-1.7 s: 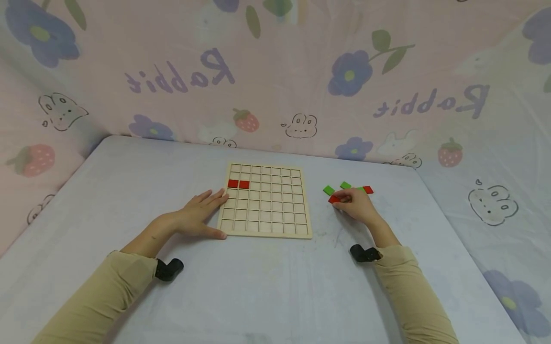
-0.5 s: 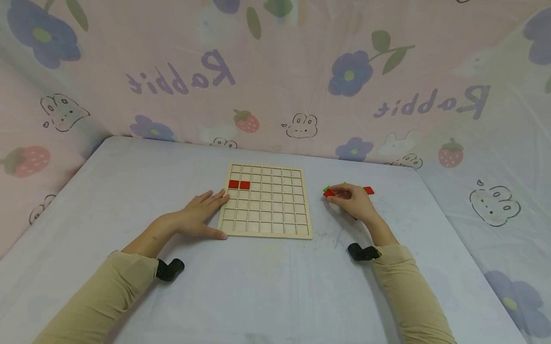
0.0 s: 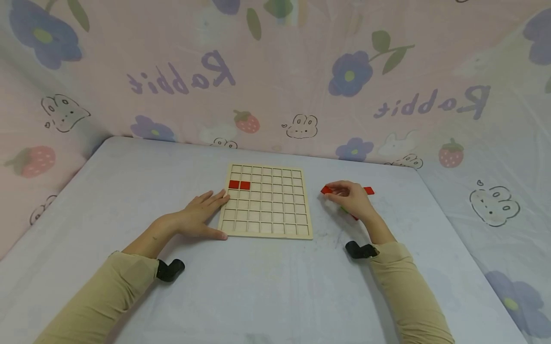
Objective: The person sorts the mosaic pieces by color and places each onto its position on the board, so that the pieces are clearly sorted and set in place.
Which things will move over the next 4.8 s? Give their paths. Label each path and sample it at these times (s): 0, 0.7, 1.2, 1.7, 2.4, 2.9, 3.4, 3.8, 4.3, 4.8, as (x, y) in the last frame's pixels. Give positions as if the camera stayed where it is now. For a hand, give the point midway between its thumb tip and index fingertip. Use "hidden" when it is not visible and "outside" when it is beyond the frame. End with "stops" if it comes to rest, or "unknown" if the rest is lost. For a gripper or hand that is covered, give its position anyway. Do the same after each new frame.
red square mosaic tile: (326, 190) (316, 189) (309, 187) (301, 184) (289, 182) (280, 182) (272, 182) (267, 181) (261, 185) (259, 186)
right hand: (329, 192) (318, 191) (311, 189) (303, 186) (292, 183) (283, 183) (274, 183) (267, 183) (262, 185) (259, 186)

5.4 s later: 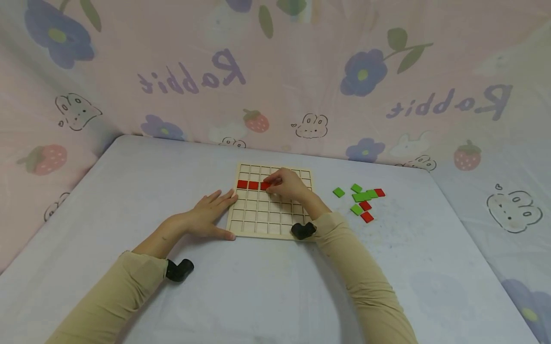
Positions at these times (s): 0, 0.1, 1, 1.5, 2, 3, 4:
right hand: (266, 186) (266, 186) (271, 187) (276, 188) (284, 188) (297, 191) (314, 195)

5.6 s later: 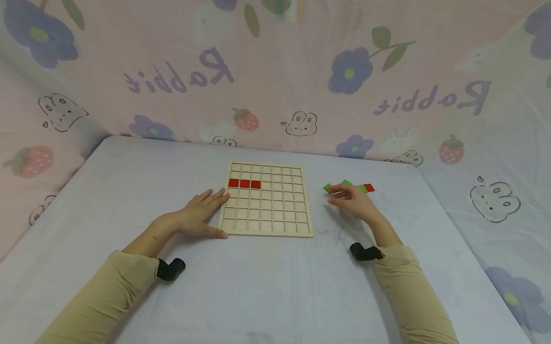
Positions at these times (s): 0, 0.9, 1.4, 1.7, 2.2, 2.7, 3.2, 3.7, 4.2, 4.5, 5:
red square mosaic tile: (355, 200) (355, 200) (355, 200) (355, 200) (355, 199) (354, 201) (351, 202) (350, 200) (346, 199) (343, 197) (338, 195)
right hand: (332, 195) (345, 196) (351, 197) (353, 197) (356, 200) (357, 202) (356, 202) (353, 202) (350, 201) (346, 199) (340, 197)

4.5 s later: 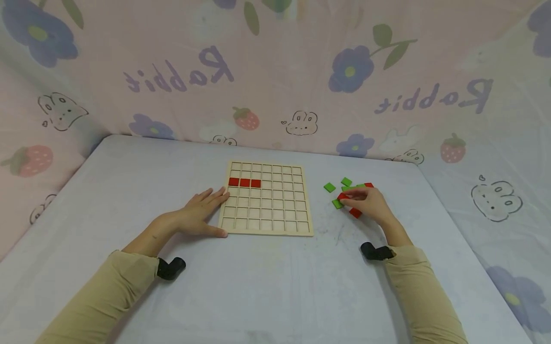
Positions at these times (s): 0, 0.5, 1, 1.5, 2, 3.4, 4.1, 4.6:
red square mosaic tile: (343, 197) (339, 194) (331, 190) (322, 186) (310, 182) (286, 174) (278, 176) (273, 179)
right hand: (346, 198) (341, 196) (334, 193) (324, 188) (313, 184) (287, 175) (278, 178) (273, 180)

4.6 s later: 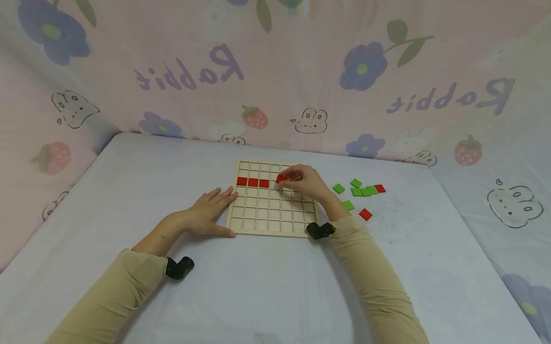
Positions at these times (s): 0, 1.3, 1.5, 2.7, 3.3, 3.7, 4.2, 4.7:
right hand: (282, 180) (279, 184) (279, 183) (292, 182) (301, 183) (308, 184) (318, 187) (327, 189)

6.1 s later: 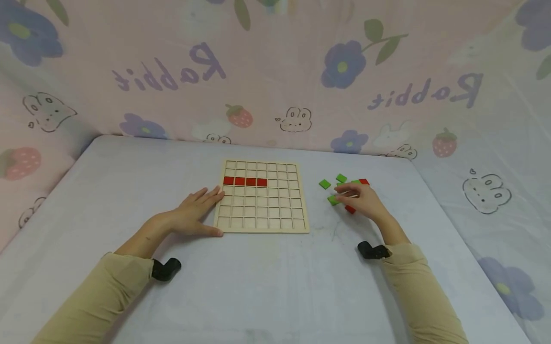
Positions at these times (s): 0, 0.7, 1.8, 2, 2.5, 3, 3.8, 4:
red square mosaic tile: (350, 209) (350, 209) (344, 205) (343, 205) (342, 201) (338, 195) (327, 190) (323, 189)
right hand: (339, 195) (346, 202) (347, 206) (346, 206) (344, 202) (341, 195) (330, 191) (326, 190)

